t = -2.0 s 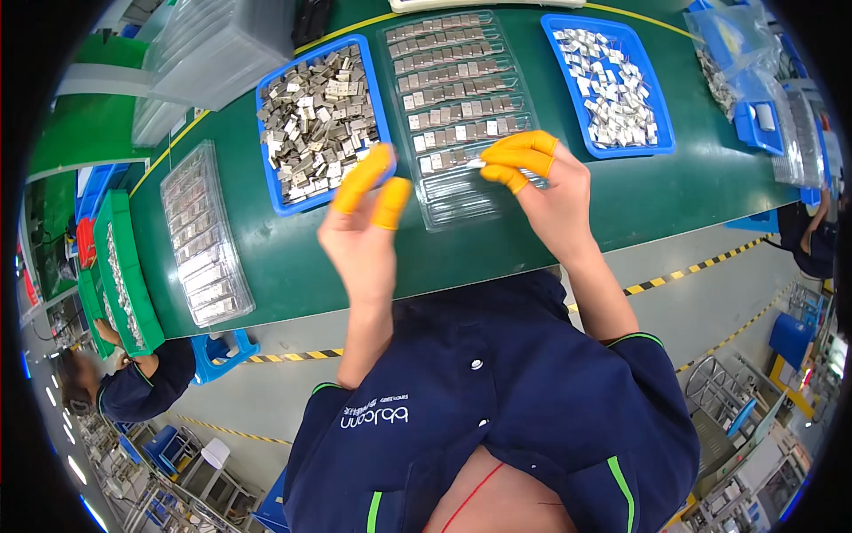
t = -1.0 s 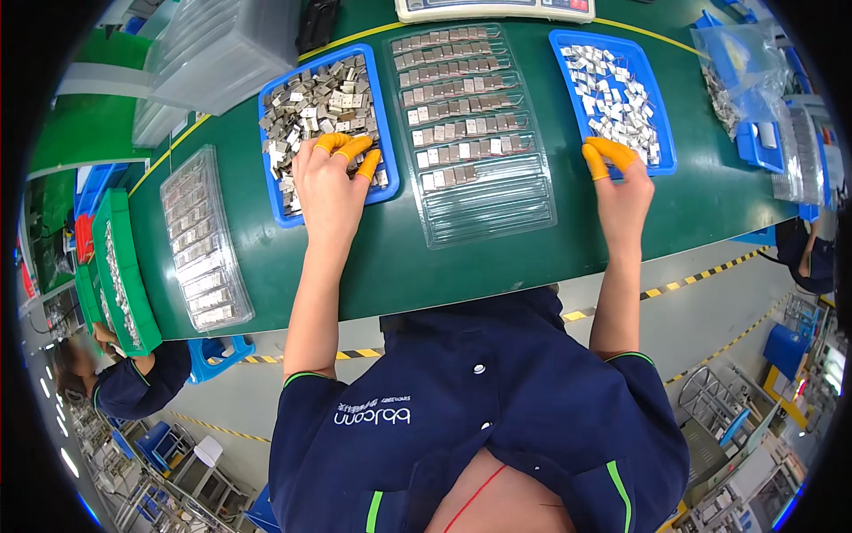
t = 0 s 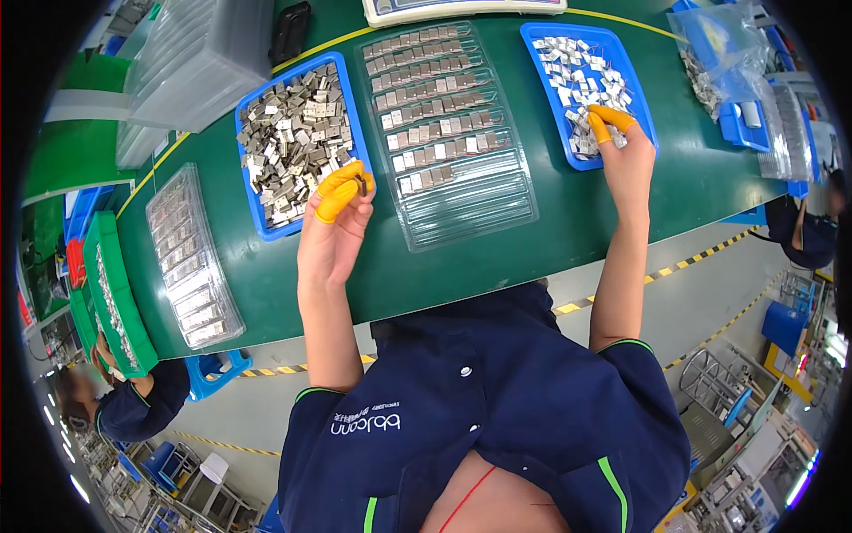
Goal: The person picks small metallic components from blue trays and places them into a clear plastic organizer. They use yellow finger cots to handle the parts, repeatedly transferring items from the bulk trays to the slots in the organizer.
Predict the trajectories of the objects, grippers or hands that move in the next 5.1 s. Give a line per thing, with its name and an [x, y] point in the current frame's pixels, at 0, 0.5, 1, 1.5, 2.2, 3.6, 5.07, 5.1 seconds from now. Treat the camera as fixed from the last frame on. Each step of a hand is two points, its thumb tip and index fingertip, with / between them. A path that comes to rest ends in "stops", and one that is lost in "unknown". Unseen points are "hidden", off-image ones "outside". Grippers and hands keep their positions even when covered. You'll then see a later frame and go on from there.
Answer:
silver metal shell: [362, 185] [365, 176] [409, 190] [434, 211] [459, 223] [449, 212] hidden hidden
white connector insert: hidden [567, 96] [475, 156] [447, 205] [466, 222] hidden hidden hidden
left hand: [346, 187]/[354, 161] [346, 198]/[354, 165] [412, 208]/[397, 179] [435, 224]/[424, 197] [453, 234]/[442, 210] [450, 219]/[457, 223] [465, 227]/[450, 186] [465, 228]/[451, 186]
right hand: [598, 124]/[601, 110] [572, 103]/[579, 89] [488, 163]/[491, 140] [459, 210]/[456, 185] [464, 219]/[457, 202] [482, 202]/[484, 189] [485, 181]/[479, 166] [484, 181]/[479, 166]

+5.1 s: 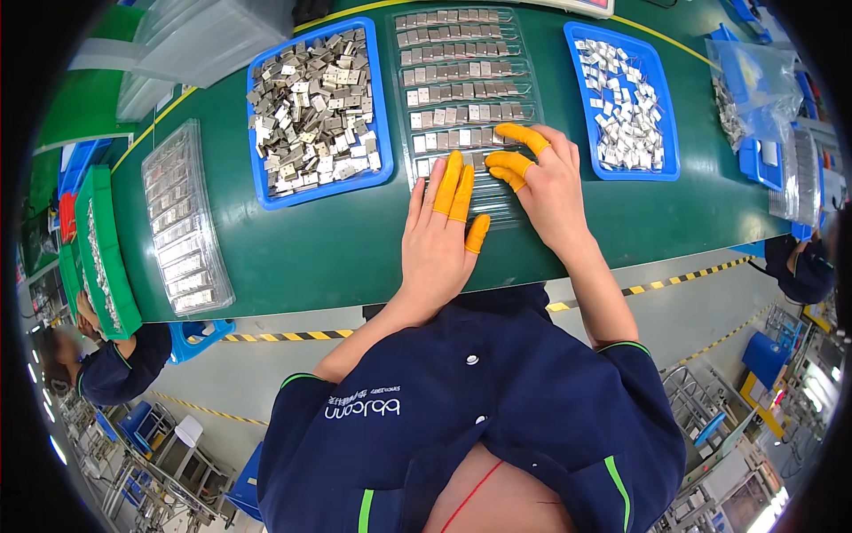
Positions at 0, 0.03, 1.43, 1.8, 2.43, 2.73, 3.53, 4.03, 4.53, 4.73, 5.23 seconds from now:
silver metal shell: hidden hidden [340, 124] [401, 140] [463, 180] [468, 190] [493, 252] [496, 160] stops
white connector insert: hidden hidden hidden [652, 112] [492, 178] [481, 186] [498, 252] hidden hidden hidden hidden
left hand: [479, 218]/[471, 174] [479, 218]/[472, 174] [338, 138]/[334, 113] [392, 157]/[395, 135] [457, 190]/[451, 161] [460, 203]/[458, 176] [474, 253]/[483, 234] [409, 189]/[401, 162] [320, 161]/[304, 144] [324, 160]/[306, 141] [317, 162]/[303, 145]
right hand: [506, 173]/[502, 157] [505, 174]/[502, 158] [640, 122]/[649, 114] [652, 121]/[659, 112] [510, 186]/[512, 164] [499, 191]/[500, 170] [494, 261]/[487, 235] [515, 173]/[517, 160] [516, 167]/[512, 156] [558, 161]/[561, 150] [643, 153]/[650, 146]

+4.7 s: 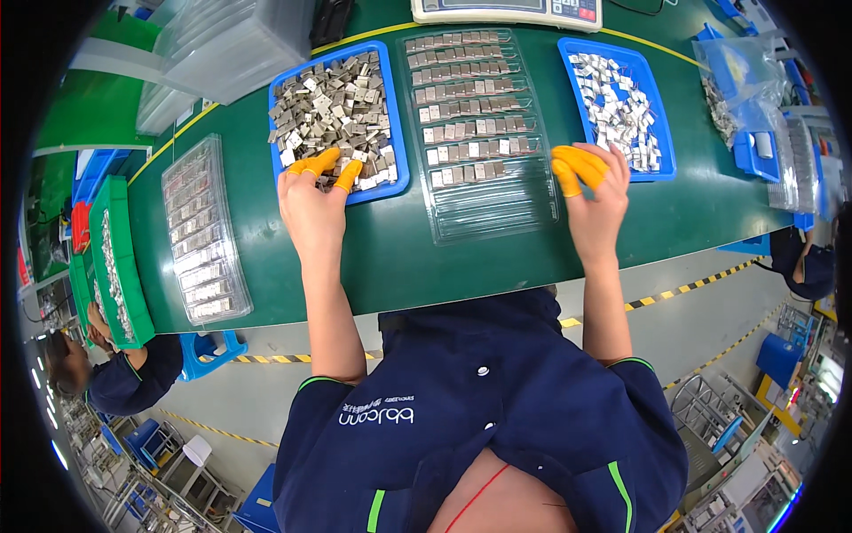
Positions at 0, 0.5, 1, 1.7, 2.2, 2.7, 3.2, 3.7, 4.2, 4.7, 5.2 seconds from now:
silver metal shell: hidden hidden [357, 164] [454, 169] [483, 187] [501, 201] [512, 168] stops
white connector insert: hidden hidden [601, 116] [509, 147] [492, 188] [505, 202] hidden hidden hidden hidden hidden
silver metal shell: hidden hidden hidden hidden hidden hidden hidden hidden hidden [365, 145] [398, 160]
left hand: [343, 174]/[326, 156] [337, 175]/[324, 158] [359, 177]/[347, 153] [444, 180]/[438, 152] [473, 201]/[472, 177] [489, 211]/[487, 189] [361, 199]/[352, 182] [364, 165]/[346, 152] [358, 162]/[340, 153] [360, 156]/[353, 141] [392, 171]/[387, 150]
right hand: [561, 168]/[563, 157] [640, 156]/[645, 148] [608, 126]/[613, 116] [526, 167]/[520, 146] [499, 196]/[500, 175] [504, 215]/[506, 197] [533, 179]/[528, 167] [607, 153]/[627, 128] [623, 149]/[636, 122] [630, 149]/[635, 137] [631, 144]/[635, 138]

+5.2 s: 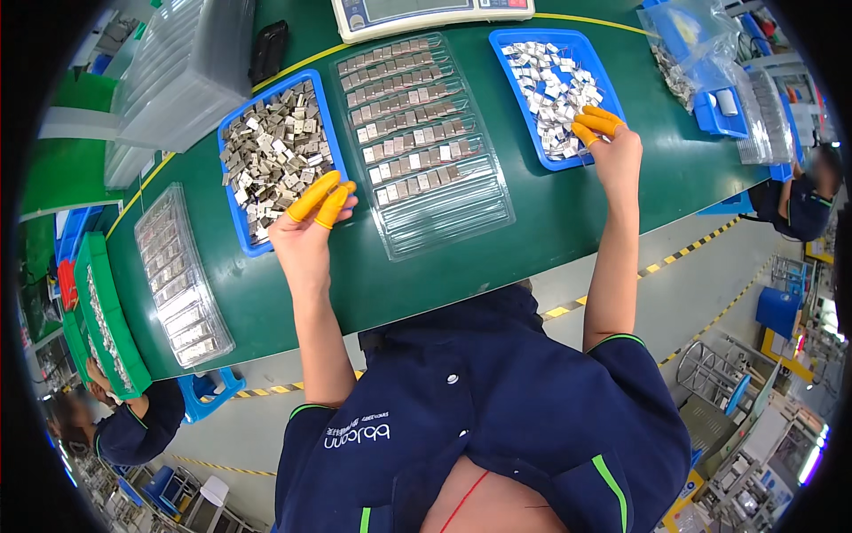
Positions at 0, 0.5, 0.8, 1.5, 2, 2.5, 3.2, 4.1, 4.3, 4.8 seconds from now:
silver metal shell: [342, 185] [359, 192] [375, 188] [409, 186] [424, 192] [434, 216] [447, 217] [462, 170] stops
white connector insert: hidden hidden [581, 116] [581, 117] [435, 194] [440, 215] hidden hidden hidden hidden
left hand: [337, 196]/[331, 177] [354, 204]/[352, 184] [365, 198]/[361, 176] [399, 197]/[394, 179] [417, 206]/[409, 183] [425, 231]/[420, 206] [433, 231]/[435, 210] [299, 220]/[289, 206] [292, 225]/[278, 207] [319, 207]/[302, 196]
right hand: [581, 126]/[585, 118] [581, 143]/[596, 129] [585, 129]/[592, 122] [588, 125]/[596, 115] [450, 197]/[450, 176] [455, 223]/[452, 203] [457, 227]/[456, 207] [497, 169]/[495, 152] [567, 153]/[562, 136] [572, 145]/[566, 133]

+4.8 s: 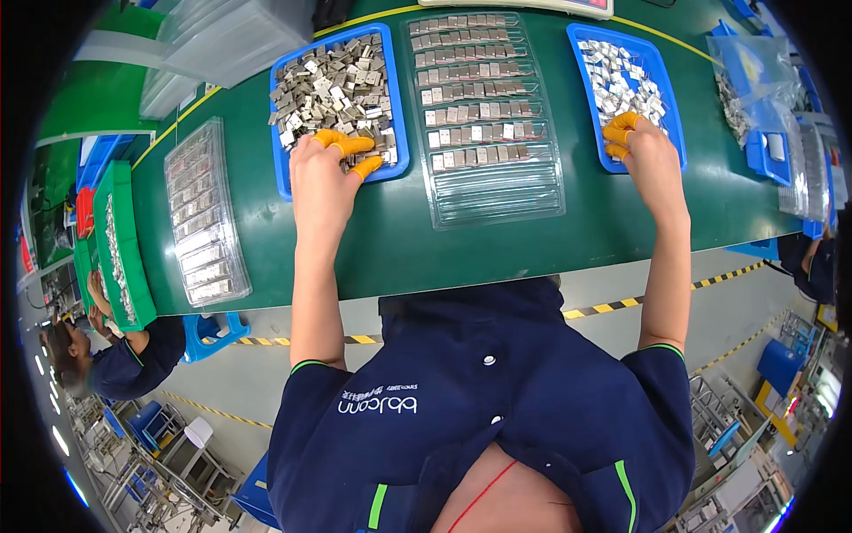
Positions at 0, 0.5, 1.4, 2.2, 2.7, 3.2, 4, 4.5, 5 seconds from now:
silver metal shell: [374, 152] [405, 149] [503, 200] [519, 187] [527, 182] [536, 214] [522, 152] [547, 149] [531, 155]
white connector insert: hidden [604, 129] [515, 200] [523, 189] [533, 186] [541, 215] hidden hidden hidden
left hand: [367, 163]/[351, 148] [407, 161]/[405, 139] [496, 206]/[490, 184] [514, 197]/[515, 180] [519, 193]/[519, 169] [526, 220]/[531, 205] [514, 163]/[509, 141] [493, 176]/[497, 145] [515, 193]/[522, 154]
right hand: [629, 152]/[625, 139] [610, 142]/[618, 129] [527, 209]/[530, 190] [534, 206]/[537, 183] [549, 194]/[560, 170] [548, 231]/[541, 219] [552, 172]/[549, 158] [566, 163]/[566, 154] [557, 168]/[549, 156]

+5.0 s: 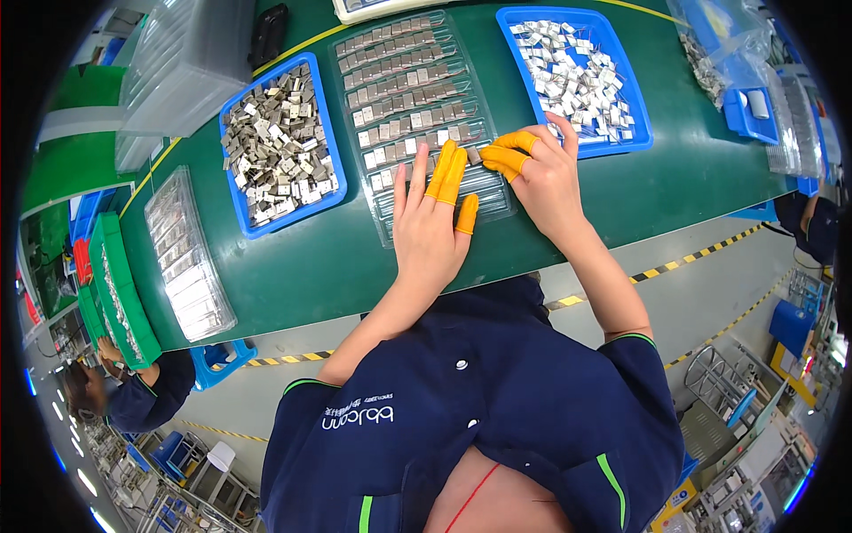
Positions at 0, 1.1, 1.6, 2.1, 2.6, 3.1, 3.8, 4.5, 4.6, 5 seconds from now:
left hand: [463, 198]/[462, 157] [391, 217]/[389, 195] [392, 222]/[394, 203] [402, 227]/[402, 204] [404, 226]/[404, 204] [403, 224]/[406, 205] [403, 224]/[409, 205] [403, 224]/[410, 207] [405, 226]/[411, 209] [398, 218]/[402, 205]
right hand: [506, 164]/[494, 154] [502, 60]/[497, 45] [412, 54]/[393, 44] [414, 55]/[400, 44] [405, 59]/[393, 50] [402, 57]/[395, 44] [398, 55]/[393, 44] [492, 28]/[483, 10] [547, 58]/[545, 37] [568, 127]/[590, 103]

